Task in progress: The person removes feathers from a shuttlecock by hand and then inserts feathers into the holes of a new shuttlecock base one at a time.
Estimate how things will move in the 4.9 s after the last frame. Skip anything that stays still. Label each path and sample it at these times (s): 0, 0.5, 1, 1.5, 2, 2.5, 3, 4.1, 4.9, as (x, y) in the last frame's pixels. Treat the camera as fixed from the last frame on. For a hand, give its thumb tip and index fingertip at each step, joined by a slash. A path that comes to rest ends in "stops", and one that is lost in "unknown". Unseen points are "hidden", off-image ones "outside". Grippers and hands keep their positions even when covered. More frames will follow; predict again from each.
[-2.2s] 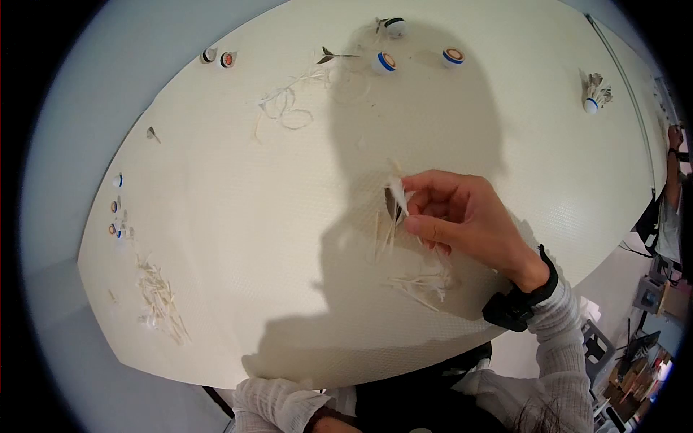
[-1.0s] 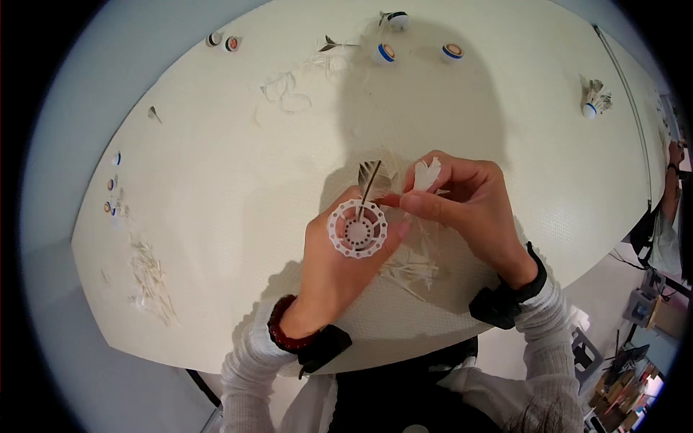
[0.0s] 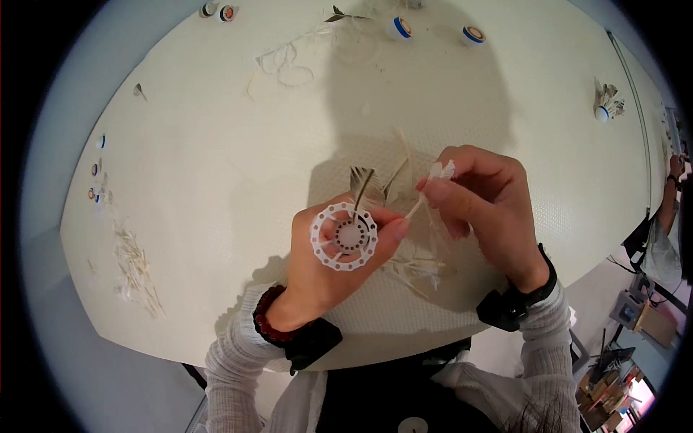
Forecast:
shuttlecock base with white plastic cage: (344, 236) (350, 243) (378, 215) (399, 226) (405, 232) (408, 238) (403, 246) (403, 250) (407, 252)
ragged white feather: (433, 182) (434, 183) (503, 167) (480, 182) (480, 184) (473, 191) (466, 187) (448, 195) (463, 206)
left hand: (395, 226)/(386, 229) (399, 228)/(384, 239) (394, 232)/(372, 188) (408, 237)/(393, 193) (419, 240)/(404, 192) (421, 246)/(403, 207) (412, 248)/(399, 217) (418, 260)/(412, 220) (425, 255)/(409, 215)
right hand: (437, 184)/(425, 186) (448, 167)/(438, 175) (497, 172)/(494, 163) (470, 186)/(473, 180) (472, 186)/(477, 181) (465, 196)/(471, 181) (450, 206)/(458, 185) (432, 222)/(447, 214) (438, 227)/(457, 223)

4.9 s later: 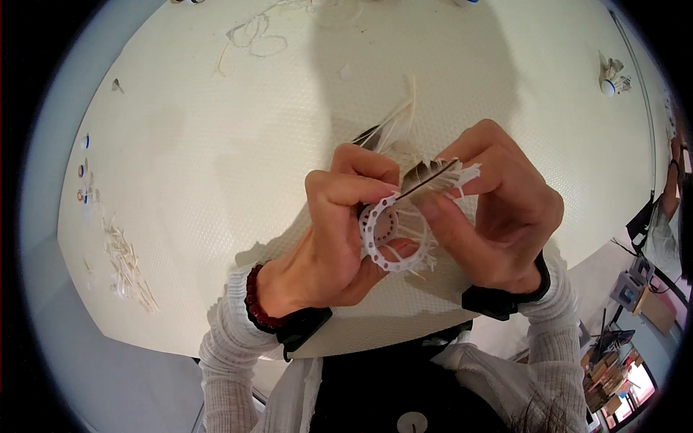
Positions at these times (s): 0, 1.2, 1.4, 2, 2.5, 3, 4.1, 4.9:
shuttlecock base with white plastic cage: (393, 233) (377, 196) (382, 199) (382, 219) (385, 205) (387, 219) (281, 156) (333, 198)
ragged white feather: (459, 176) (452, 156) (460, 162) (453, 192) (452, 169) (451, 181) (283, 92) (401, 183)
narrow dark gray feather: (369, 136) (369, 136) (369, 136) (369, 136) (369, 136) (369, 136) (370, 130) (425, 114)
left hand: (416, 235)/(393, 189) (389, 203)/(386, 159) (394, 207)/(390, 166) (400, 225)/(406, 186) (404, 222)/(380, 171) (400, 232)/(387, 187) (317, 172)/(297, 128) (381, 199)/(365, 175)
right hand: (430, 202)/(452, 198) (427, 183)/(435, 161) (427, 182)/(440, 165) (422, 199)/(449, 197) (428, 186)/(448, 183) (424, 202)/(452, 198) (423, 135)/(424, 124) (410, 165)/(407, 158)

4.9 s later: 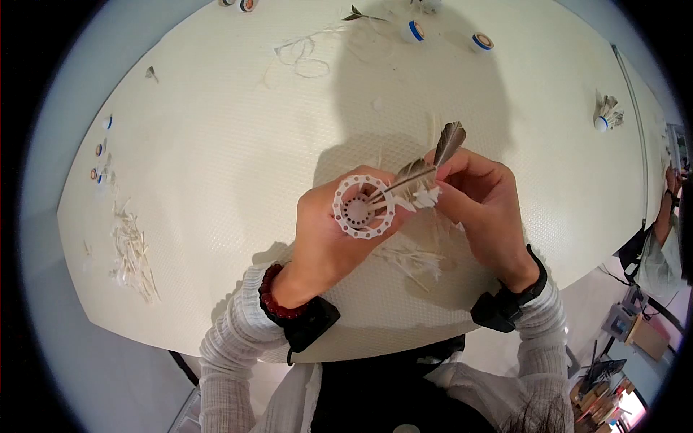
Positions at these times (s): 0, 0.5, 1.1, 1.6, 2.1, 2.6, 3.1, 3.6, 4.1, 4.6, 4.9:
shuttlecock base with white plastic cage: (363, 207) (369, 218) (371, 194) (400, 201) (404, 203) (417, 215) (417, 224) (414, 224) (417, 232) (417, 232) (418, 238)
ragged white feather: (420, 199) (428, 222) (409, 154) (427, 162) (432, 167) (445, 171) (456, 181) (453, 183) (459, 192) (456, 191) (451, 201)
narrow dark gray feather: (447, 146) (452, 173) (490, 149) (497, 170) (489, 167) (470, 178) (476, 188) (474, 193) (477, 196) (473, 198) (465, 210)
left hand: (403, 211)/(392, 191) (399, 224)/(390, 210) (399, 222)/(392, 173) (400, 214)/(404, 169) (402, 215)/(411, 169) (419, 232)/(424, 181) (424, 239)/(422, 188) (428, 246)/(414, 197) (428, 250)/(420, 201) (428, 250)/(421, 200) (431, 258)/(425, 206)
right hand: (431, 184)/(428, 179) (492, 146)/(477, 147) (473, 165)/(473, 156) (479, 172)/(479, 170) (465, 179)/(476, 174) (443, 190)/(460, 184) (446, 201)/(470, 196) (442, 207)/(471, 204) (447, 212)/(473, 209) (442, 213)/(473, 212) (440, 221)/(472, 223)

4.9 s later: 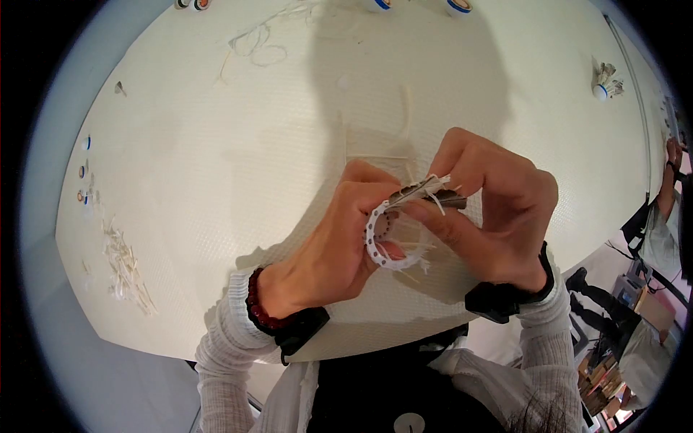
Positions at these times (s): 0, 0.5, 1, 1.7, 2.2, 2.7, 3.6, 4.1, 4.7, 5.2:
shuttlecock base with white plastic cage: (394, 234) (392, 244) (270, 159) (237, 148) (240, 145) (248, 145) (258, 155) (257, 162) (257, 156) (255, 140)
ragged white feather: (432, 187) (429, 206) (255, 94) (220, 99) (223, 92) (234, 89) (282, 105) (277, 101) (270, 95) (236, 86)
narrow dark gray feather: (447, 199) (448, 214) (277, 96) (234, 92) (239, 88) (251, 85) (294, 109) (296, 124) (286, 108) (253, 84)
broad white feather: hidden hidden hidden hidden hidden hidden (453, 179) (460, 177) (457, 184) (511, 235)
thin white feather: (381, 157) (381, 157) (381, 157) (364, 172) (378, 167) (391, 163) stops
thin white feather: (415, 193) (415, 193) (415, 193) (415, 193) (425, 144) (397, 115) stops
thin white feather: (402, 247) (402, 247) (402, 247) (402, 247) (402, 247) (397, 195) (407, 157) stops
left hand: (413, 256)/(401, 196) (410, 261)/(405, 199) (308, 164)/(293, 129) (266, 135)/(270, 122) (270, 132)/(272, 123) (281, 136)/(280, 127) (311, 136)/(300, 138) (310, 131)/(305, 150) (312, 136)/(298, 142) (285, 137)/(282, 120)
right hand: (418, 214)/(457, 214) (413, 217)/(446, 220) (449, 127)/(456, 117) (409, 153)/(410, 126) (419, 239)/(426, 222) (413, 220)/(428, 206) (431, 230)/(437, 225) (475, 168)/(480, 154) (472, 192)/(472, 176) (480, 258)/(480, 241)

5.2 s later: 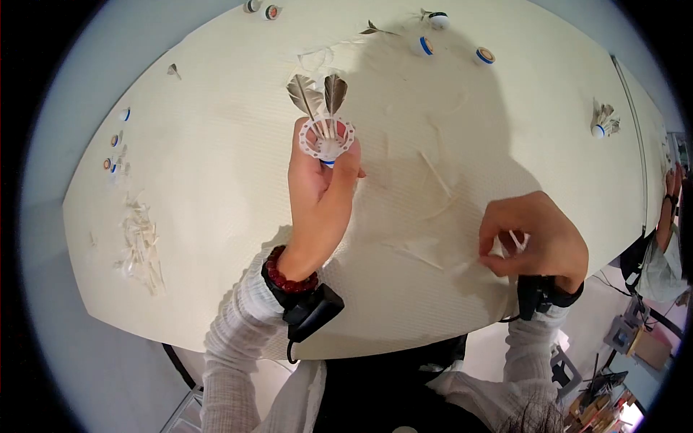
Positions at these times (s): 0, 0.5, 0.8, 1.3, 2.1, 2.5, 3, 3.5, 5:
shuttlecock base with white plastic cage: (327, 140) (365, 181) (369, 187) (365, 192) (362, 201) (374, 213) (373, 216) (378, 195) (420, 212)
ragged white feather: (321, 93) (344, 114) (358, 128) (381, 150) (389, 169) (394, 180) (393, 181) (382, 146) hidden
narrow dark gray feather: (335, 95) (392, 142) (398, 151) (393, 156) (394, 168) (415, 185) (411, 188) (400, 150) (448, 173)
broad white feather: (514, 240) (444, 146) (438, 159) (450, 160) (446, 151) (457, 161) (462, 160) (476, 154) (492, 175)
left hand: (353, 142)/(351, 129) (411, 189)/(405, 181) (419, 194)/(425, 185) (416, 195)/(409, 196) (402, 190)/(392, 187) (408, 194)/(391, 194) (414, 203)/(394, 195) (410, 208)/(401, 175) (422, 218)/(421, 175)
right hand: (490, 258)/(491, 243) (454, 162)/(432, 137) (438, 172)/(426, 141) (433, 188)/(432, 170) (500, 137)/(469, 136) (444, 177)/(442, 169) (450, 176)/(448, 169) (478, 159)/(475, 156) (475, 180)/(489, 166)

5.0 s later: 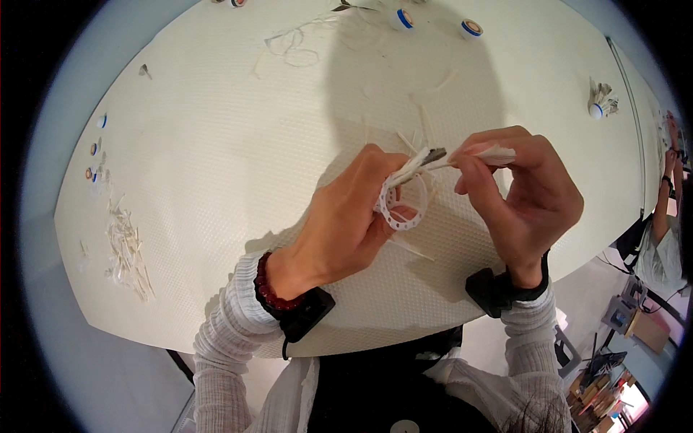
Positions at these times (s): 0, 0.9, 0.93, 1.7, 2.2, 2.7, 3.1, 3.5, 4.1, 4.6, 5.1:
shuttlecock base with white plastic cage: (402, 201) (407, 207) (406, 207) (403, 214) (407, 215) (405, 222) (402, 221) (408, 226) (328, 145) (326, 157) (337, 179)
narrow dark gray feather: (433, 156) (439, 163) (438, 162) (429, 164) (440, 169) (427, 172) (420, 173) (440, 184) (324, 93) (345, 111) (373, 148)
broad white feather: (484, 157) (477, 166) (478, 165) (456, 160) (457, 177) (451, 176) (443, 174) (455, 178) (339, 98) (358, 116) (381, 160)
curved white feather: (444, 81) (444, 81) (444, 81) (444, 81) (444, 81) (444, 81) (444, 81) (444, 81) (446, 84) (449, 126) (428, 140)
left hand: (404, 208)/(402, 159) (405, 219)/(407, 172) (404, 219)/(409, 169) (415, 225)/(401, 182) (412, 228)/(414, 178) (416, 231)/(416, 183) (414, 232)/(407, 186) (415, 238)/(418, 198) (358, 165)/(355, 135) (373, 162)/(364, 135) (398, 186)/(392, 191)
right hand: (464, 163)/(480, 147) (468, 171)/(475, 158) (467, 171)/(474, 159) (440, 181)/(450, 172) (456, 191)/(460, 177) (451, 196)/(449, 181) (432, 191)/(442, 181) (459, 181)/(467, 164) (463, 107)/(457, 85) (458, 118)/(454, 128) (424, 160)/(419, 154)

